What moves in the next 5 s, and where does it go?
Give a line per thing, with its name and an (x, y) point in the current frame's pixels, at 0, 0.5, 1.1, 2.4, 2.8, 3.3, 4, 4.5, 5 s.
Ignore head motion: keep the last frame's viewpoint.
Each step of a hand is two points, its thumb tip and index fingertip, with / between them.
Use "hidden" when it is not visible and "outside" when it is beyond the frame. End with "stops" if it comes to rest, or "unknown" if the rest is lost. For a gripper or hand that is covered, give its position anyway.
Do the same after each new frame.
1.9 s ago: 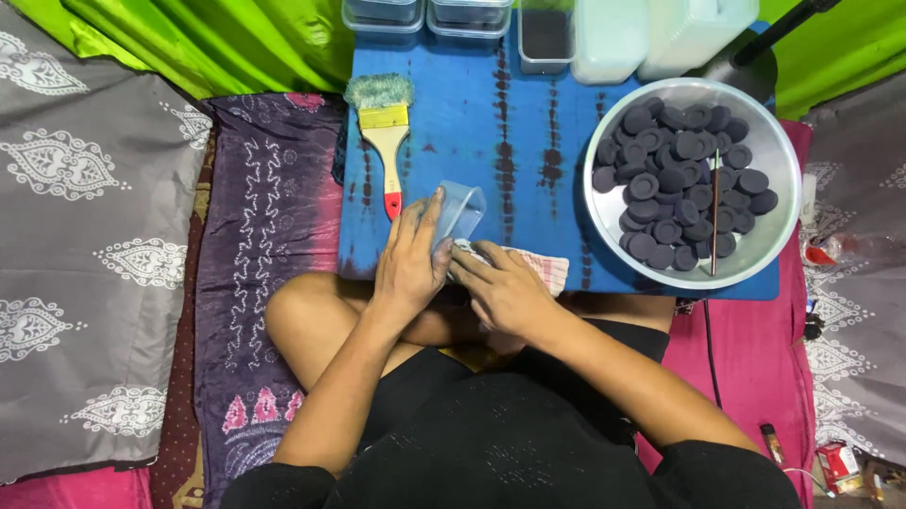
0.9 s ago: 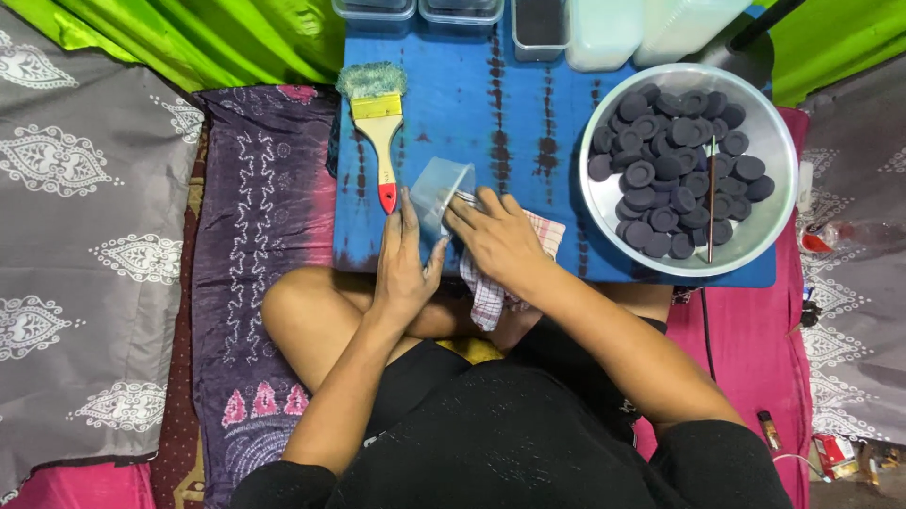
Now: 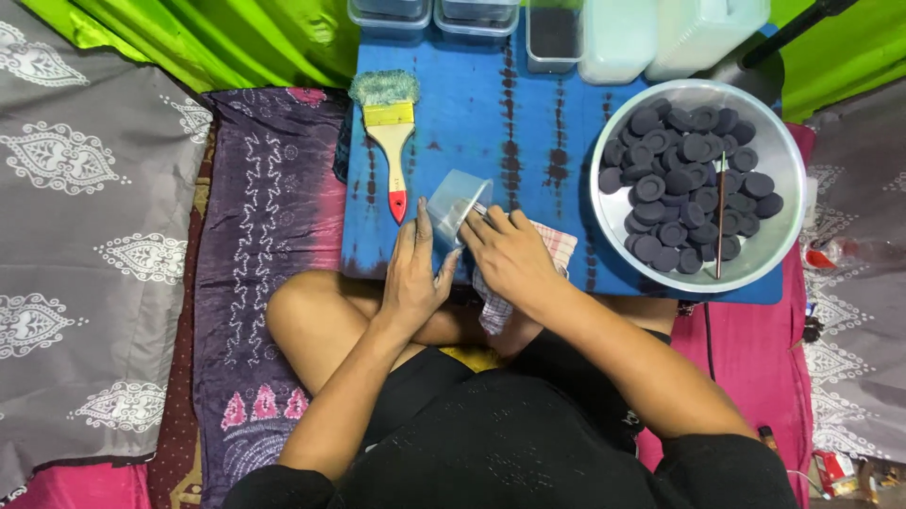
left hand: (456, 249)/(425, 202) (459, 248)/(421, 197) (447, 246)/(447, 210) (472, 245)/(453, 209) (473, 245)/(455, 209) (469, 253)/(437, 226) (455, 264)/(445, 207) (462, 256)/(451, 200) (458, 255)/(450, 201)
right hand: (474, 241)/(461, 225) (494, 260)/(470, 226) (492, 267)/(462, 228) (506, 250)/(468, 232) (513, 260)/(477, 240) (484, 247)/(462, 234) (487, 242)/(477, 231) (504, 242)/(483, 219) (510, 241)/(487, 219)

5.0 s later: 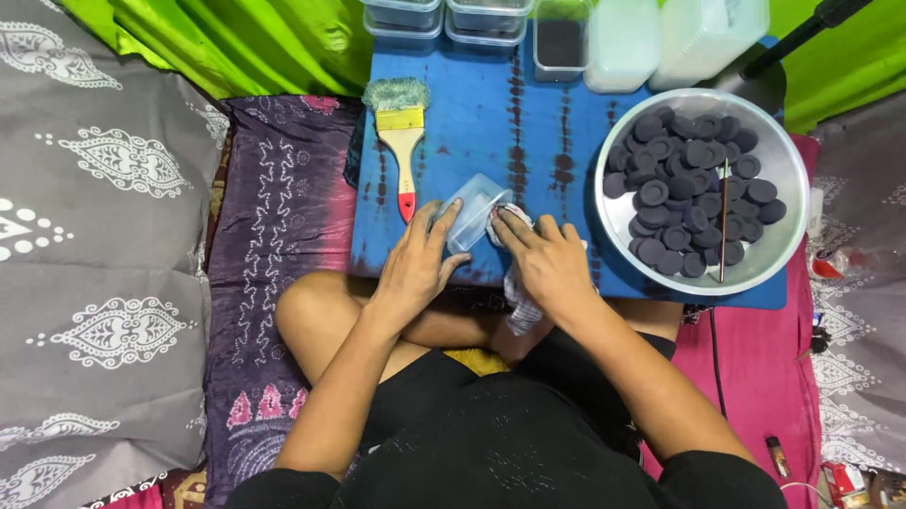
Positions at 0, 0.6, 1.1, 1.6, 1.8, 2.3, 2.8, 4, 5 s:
left hand: (466, 256)/(460, 203) (467, 259)/(461, 202) (465, 255)/(458, 200) (471, 253)/(459, 199) (470, 253)/(458, 199) (469, 254)/(459, 200) (467, 252)/(457, 200) (461, 253)/(451, 217) (470, 257)/(436, 195)
right hand: (518, 243)/(495, 222) (495, 252)/(482, 219) (496, 276)/(466, 252) (514, 257)/(489, 213) (514, 272)/(480, 235) (487, 259)/(463, 242) (506, 245)/(477, 220) (493, 265)/(466, 252) (494, 254)/(471, 224)

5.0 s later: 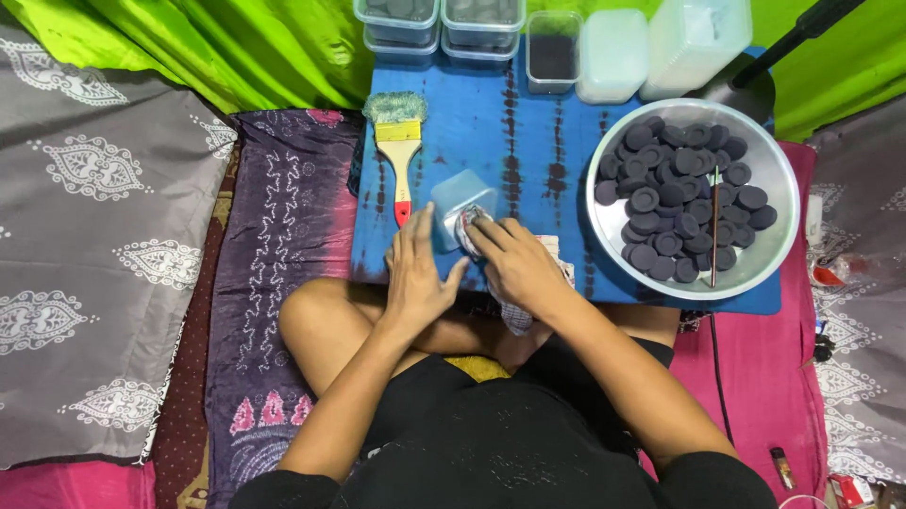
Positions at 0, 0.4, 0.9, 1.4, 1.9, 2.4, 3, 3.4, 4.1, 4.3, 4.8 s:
small clear plastic container: (463, 209) (464, 206) (468, 205) (471, 208) (473, 212) (473, 221) (481, 215) (471, 207) (475, 208) (479, 210) (468, 198)
red and white checkered cloth: (522, 270) (521, 272) (526, 270) (528, 275) (530, 272) (525, 280) (520, 284) (518, 275) (520, 265) (527, 268) (549, 271)
left hand: (465, 263)/(431, 203) (456, 227)/(460, 189) (465, 230)/(465, 189) (465, 230)/(468, 190) (464, 232)/(469, 193) (453, 221)/(455, 183) (460, 214)/(468, 185) (459, 217)/(465, 180) (460, 218)/(465, 181) (464, 218)/(471, 182) (441, 185)/(437, 151)
right hand: (489, 260)/(466, 231) (486, 251)/(469, 215) (487, 265)/(477, 218) (490, 250)/(468, 217) (478, 261)/(459, 245) (495, 271)/(470, 248) (484, 245)/(485, 248) (477, 233)/(468, 224) (470, 233)/(458, 218) (486, 250)/(466, 233) (554, 244)/(536, 232)

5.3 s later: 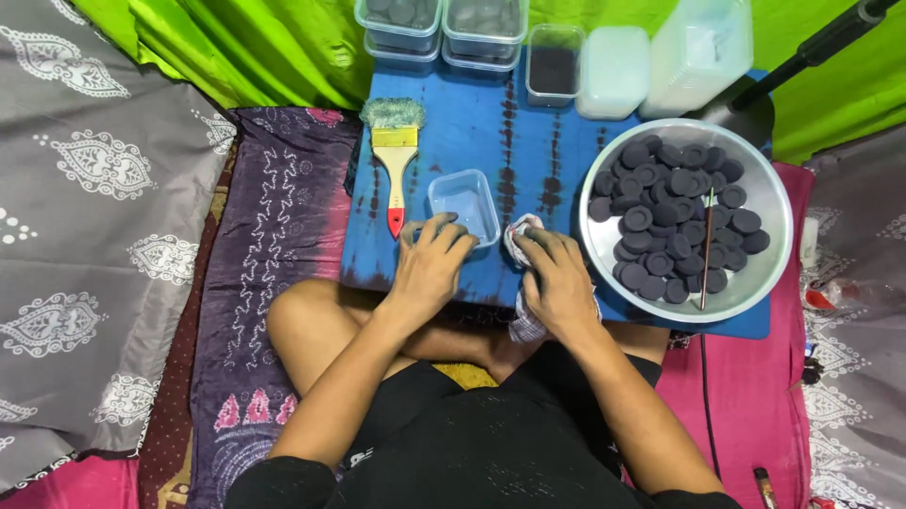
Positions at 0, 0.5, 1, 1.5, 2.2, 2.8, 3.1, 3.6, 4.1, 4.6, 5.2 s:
small clear plastic container: (464, 209) (462, 220) (466, 226) (465, 221) (461, 227) (469, 216) (466, 234) (454, 234) (449, 235) (467, 233) (467, 232)
red and white checkered cloth: (539, 279) (534, 276) (537, 274) (537, 275) (533, 281) (536, 271) (530, 284) (534, 274) (528, 278) (508, 264) (507, 268)
left hand: (466, 250)/(474, 246) (430, 248)/(448, 249) (457, 272)/(445, 254) (435, 240)/(440, 243) (446, 245)/(457, 254) (437, 242)/(447, 246) (424, 263)/(437, 269) (430, 263)/(434, 261) (446, 268)/(453, 269) (461, 260)/(474, 234) (458, 249)/(466, 241)
right hand: (531, 267)/(516, 236) (496, 241)/(475, 220) (499, 265)/(475, 244) (499, 256)/(480, 244) (499, 263)/(482, 250) (477, 267)/(463, 256) (501, 244)/(486, 234) (475, 260)/(471, 255) (491, 254)/(472, 241) (464, 276)/(465, 223) (474, 267)/(451, 239)

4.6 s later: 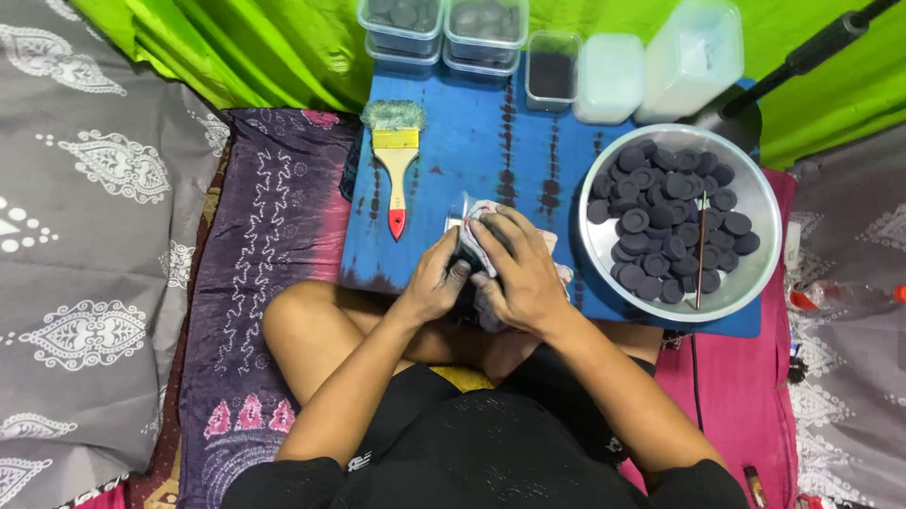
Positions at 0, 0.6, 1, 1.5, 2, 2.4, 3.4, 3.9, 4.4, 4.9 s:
red and white checkered cloth: (514, 264) (514, 268) (504, 282) (511, 268) (508, 267) (507, 270) (499, 288) (498, 286) (508, 264) (500, 285)
left hand: (466, 260)/(478, 235) (463, 250)/(470, 241) (471, 262)/(473, 263) (470, 288)/(474, 270) (453, 283)/(448, 246) (438, 237)/(440, 189) (439, 237)/(449, 191) (436, 238)/(450, 192) (437, 236)/(451, 191) (445, 241)/(450, 201)
right hand: (470, 276)/(472, 223) (481, 267)/(457, 239) (492, 251)/(473, 218) (478, 273)/(459, 240) (468, 270)/(456, 232) (465, 255)/(451, 219) (466, 226)/(455, 186) (469, 205)/(456, 188) (447, 294)/(442, 248) (472, 195)/(455, 190)

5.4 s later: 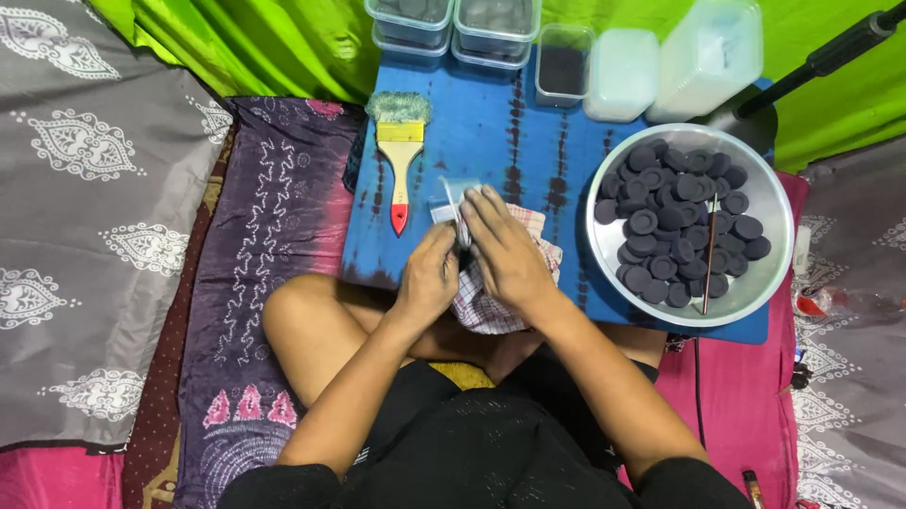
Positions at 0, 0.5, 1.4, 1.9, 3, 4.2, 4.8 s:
small clear plastic container: (462, 212) (452, 206) (453, 198) (459, 205) (467, 215) (461, 214) (473, 227)
left hand: (451, 249)/(464, 239) (450, 244)/(447, 170) (448, 236)/(458, 236) (446, 238)/(453, 188) (458, 227)/(472, 213) (448, 241)/(445, 182) (452, 241)/(475, 194)
right hand: (472, 241)/(461, 205) (469, 213)/(451, 175) (461, 187)/(447, 146) (471, 221)/(472, 168) (542, 185)/(505, 169) (459, 237)/(465, 217) (485, 250)/(474, 240)

